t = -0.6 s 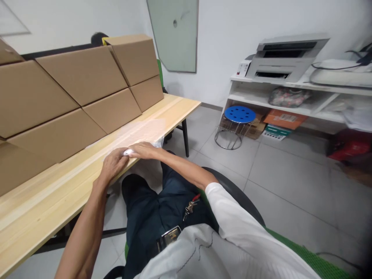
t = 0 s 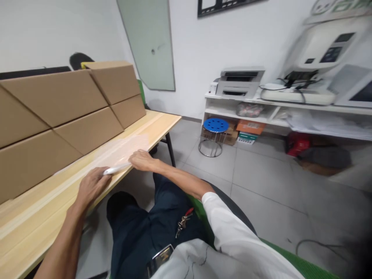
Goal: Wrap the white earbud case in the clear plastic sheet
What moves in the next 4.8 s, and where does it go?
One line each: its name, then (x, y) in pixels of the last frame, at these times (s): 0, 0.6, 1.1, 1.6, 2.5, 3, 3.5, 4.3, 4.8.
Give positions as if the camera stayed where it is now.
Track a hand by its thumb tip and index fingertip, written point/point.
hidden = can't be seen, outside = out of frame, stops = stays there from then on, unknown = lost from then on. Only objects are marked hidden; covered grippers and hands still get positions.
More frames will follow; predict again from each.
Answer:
white earbud case: (109, 171) (113, 169) (112, 173) (114, 169) (117, 167) (122, 165) stops
clear plastic sheet: (121, 153) (126, 151) (126, 156) (127, 154) (128, 153) (129, 151) (128, 155) stops
right hand: (134, 163)/(135, 164) (129, 161)/(119, 159) (119, 174)/(112, 172) (120, 169)/(116, 168) (125, 160)/(127, 161) (126, 161)/(127, 162) (149, 149)/(146, 149) (148, 155)/(149, 157) (146, 151)/(148, 153)

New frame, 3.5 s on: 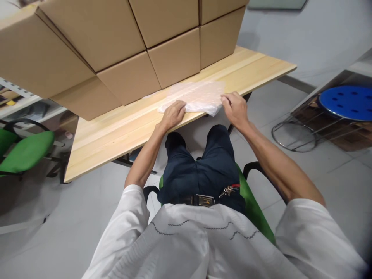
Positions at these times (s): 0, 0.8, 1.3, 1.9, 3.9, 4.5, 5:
left hand: (185, 108)/(187, 105) (185, 109)/(188, 105) (186, 109)/(188, 105) (187, 109)/(188, 105) (186, 111)/(184, 112) (184, 105)/(185, 107) (177, 107)/(179, 104)
right hand: (223, 98)/(217, 98) (217, 107)/(217, 109) (217, 101)/(217, 105) (220, 103)/(217, 102) (187, 110)/(191, 108) (193, 104)/(198, 107) (196, 104)/(203, 104)

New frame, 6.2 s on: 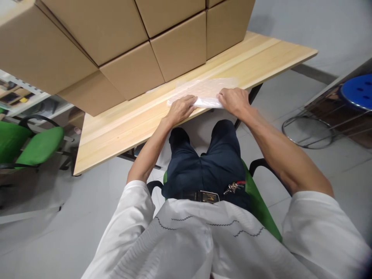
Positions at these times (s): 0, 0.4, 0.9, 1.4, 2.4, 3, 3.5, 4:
white earbud case: (199, 102) (199, 102) (195, 104) (196, 101) (198, 98) (195, 95) (203, 90) (202, 93)
clear plastic sheet: (206, 93) (206, 94) (204, 93) (206, 92) (201, 93) (193, 91) (196, 90) (196, 90)
right hand: (216, 93)/(219, 97) (230, 88)/(226, 85) (200, 107)/(196, 102) (199, 103)/(199, 102) (208, 91)/(213, 91) (208, 88)/(210, 89) (208, 89)/(209, 88) (214, 85)/(215, 86)

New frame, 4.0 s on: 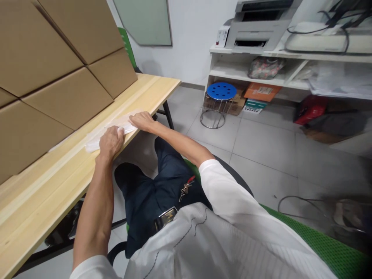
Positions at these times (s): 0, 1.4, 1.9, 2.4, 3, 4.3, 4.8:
white earbud case: (121, 130) (117, 134) (117, 133) (116, 134) (113, 131) (120, 132) (122, 133)
clear plastic sheet: (114, 130) (114, 128) (117, 128) (116, 129) (117, 129) (121, 132) (130, 129)
left hand: (122, 129)/(122, 133) (116, 131)/(117, 131) (119, 135)/(115, 130) (119, 135)/(115, 130) (118, 132)/(115, 134) (110, 133)/(112, 140) (111, 133)/(116, 136)
right hand: (129, 121)/(132, 120) (117, 135)/(114, 133) (119, 134)/(115, 133) unknown

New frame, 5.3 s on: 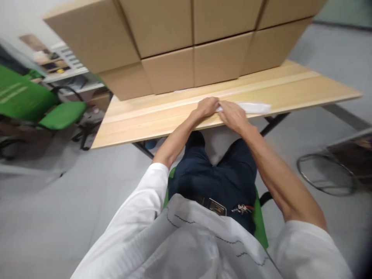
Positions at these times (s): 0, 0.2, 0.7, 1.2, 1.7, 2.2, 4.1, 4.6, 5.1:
clear plastic sheet: (241, 108) (241, 109) (233, 108) (235, 108) (229, 106) (229, 107) (224, 106) (228, 106) (230, 106)
left hand: (218, 103)/(219, 106) (217, 103)/(218, 107) (198, 104)/(204, 103) (229, 105)/(228, 98) (219, 115)/(216, 106) (218, 115)/(213, 104) (195, 107)/(195, 110) (200, 107)/(199, 108) (204, 104)/(197, 105)
right hand: (220, 112)/(216, 102) (221, 114)/(217, 106) (221, 113)/(217, 104) (220, 110)/(216, 103) (229, 112)/(230, 104) (234, 113)/(236, 104) (222, 112)/(220, 101) stops

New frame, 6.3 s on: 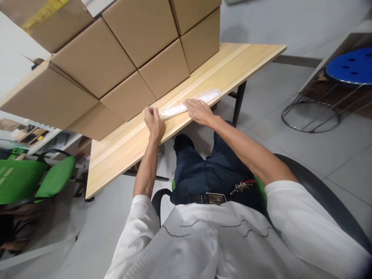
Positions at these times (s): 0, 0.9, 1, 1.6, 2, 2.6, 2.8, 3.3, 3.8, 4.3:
right hand: (190, 111)/(183, 104) (193, 110)/(191, 102) (193, 109)/(193, 101) (203, 104)/(203, 97) (209, 102)/(209, 94) (197, 110)/(195, 100) (207, 104)/(206, 96) (191, 107)/(186, 102) (184, 98)/(189, 97) (188, 100)/(193, 101)

